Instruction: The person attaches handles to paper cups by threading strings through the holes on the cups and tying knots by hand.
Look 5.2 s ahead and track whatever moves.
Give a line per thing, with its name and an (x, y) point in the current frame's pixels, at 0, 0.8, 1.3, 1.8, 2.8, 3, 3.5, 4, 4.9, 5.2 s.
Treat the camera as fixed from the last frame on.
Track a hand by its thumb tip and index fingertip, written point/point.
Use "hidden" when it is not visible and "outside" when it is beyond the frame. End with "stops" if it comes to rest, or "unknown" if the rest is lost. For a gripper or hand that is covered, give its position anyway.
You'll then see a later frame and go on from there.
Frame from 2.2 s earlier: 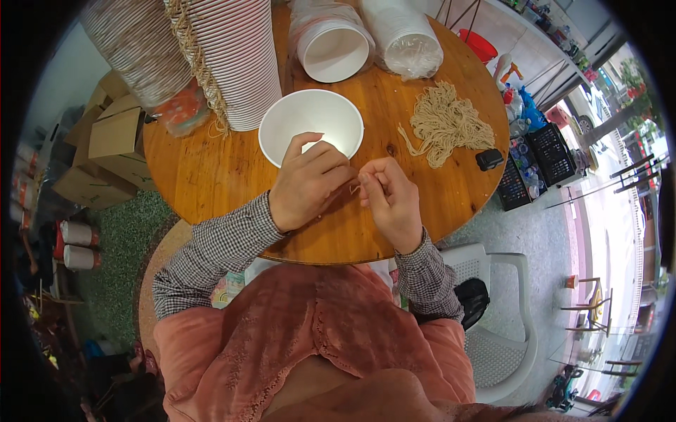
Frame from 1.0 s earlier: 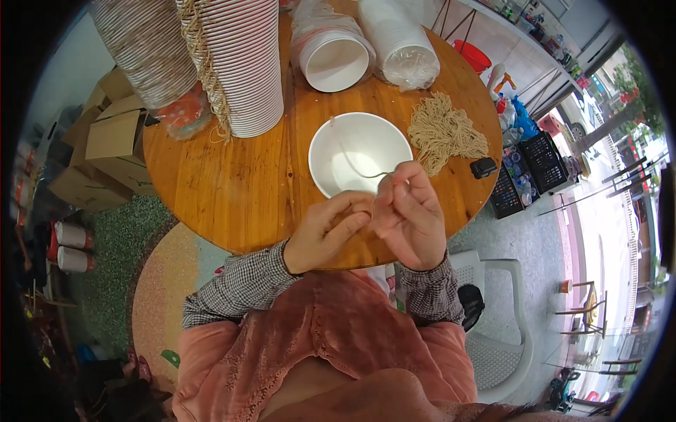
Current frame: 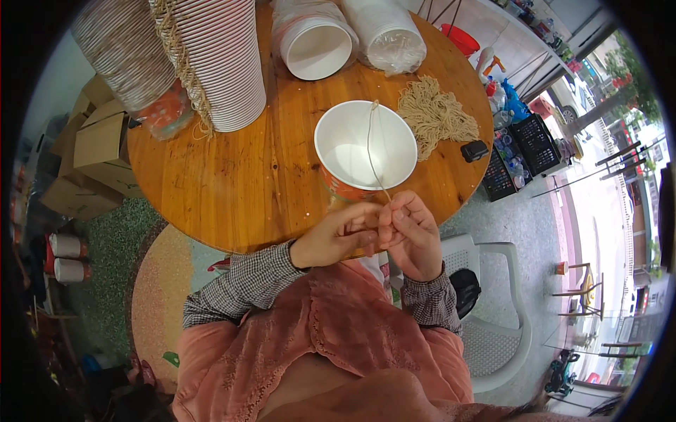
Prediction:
orange printed paper cup with white interior: (364, 151) (364, 151) (364, 151) (364, 151) (344, 164) (330, 172) (290, 132) (297, 133) stops
beige twine string: (373, 164) (404, 172) (404, 171) (405, 172) (385, 128) (369, 125) (333, 109) (344, 121) (324, 137) (314, 145)
left hand: (372, 230)/(383, 215) (343, 228)/(340, 229) (336, 221)/(331, 230) (354, 224)/(353, 224) (329, 158)/(340, 145) (309, 149)/(323, 140) (299, 168)/(307, 155) (306, 167)/(313, 152) (304, 163)/(310, 148) (305, 161)/(308, 151)
right hand: (404, 211)/(399, 203) (355, 230)/(351, 216) (346, 229)/(347, 224) (364, 229)/(368, 225) (377, 194)/(379, 188) (354, 189)/(355, 183) (324, 192)/(327, 187) (318, 199)/(319, 193) (318, 203)/(316, 196) (322, 177)/(325, 174)

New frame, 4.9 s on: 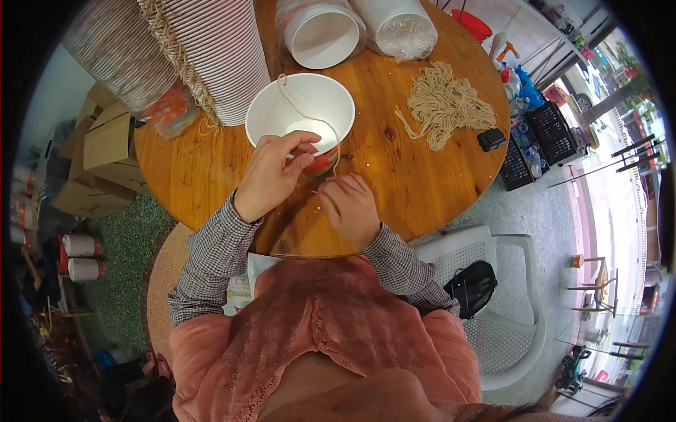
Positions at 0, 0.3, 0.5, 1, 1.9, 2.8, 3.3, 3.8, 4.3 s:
orange printed paper cup with white interior: (302, 122) (302, 121) (301, 121) (304, 122) (311, 120) (311, 121) (310, 121) (311, 122) (325, 119)
beige twine string: (332, 127) (322, 136) (322, 133) (323, 139) (312, 117) (312, 118) (311, 133) (312, 138) (321, 116)
left hand: (311, 155)/(317, 139) (312, 153)/(315, 142) (312, 154)/(316, 145) (312, 159)/(316, 150) (302, 147)/(305, 128) (317, 152)/(314, 152) (313, 149)/(316, 152) (307, 146)/(309, 140) (320, 150)/(322, 137)
right hand: (328, 195)/(325, 188) (330, 169)/(334, 166) (330, 165)/(334, 164) (334, 168)/(338, 161) (321, 140)/(322, 134) (323, 136)/(324, 131) (344, 146)/(343, 133) (346, 132)/(347, 129) (326, 144)/(325, 136)

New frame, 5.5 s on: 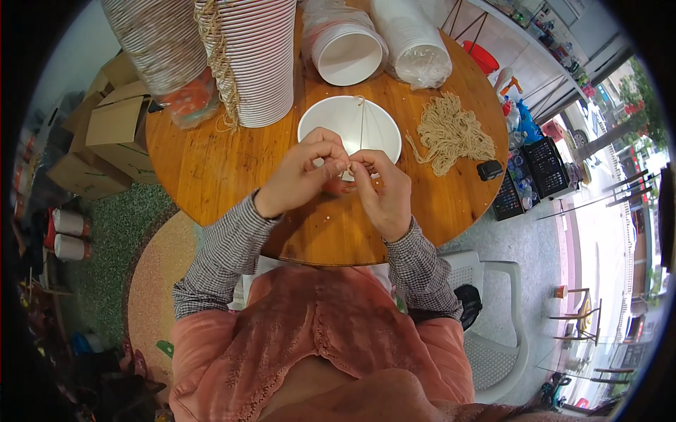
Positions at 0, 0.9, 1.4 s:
orange printed paper cup with white interior: (350, 139) (363, 146) (363, 146)
left hand: (345, 161)/(347, 159) (344, 168)/(344, 163) (345, 186)/(347, 180)

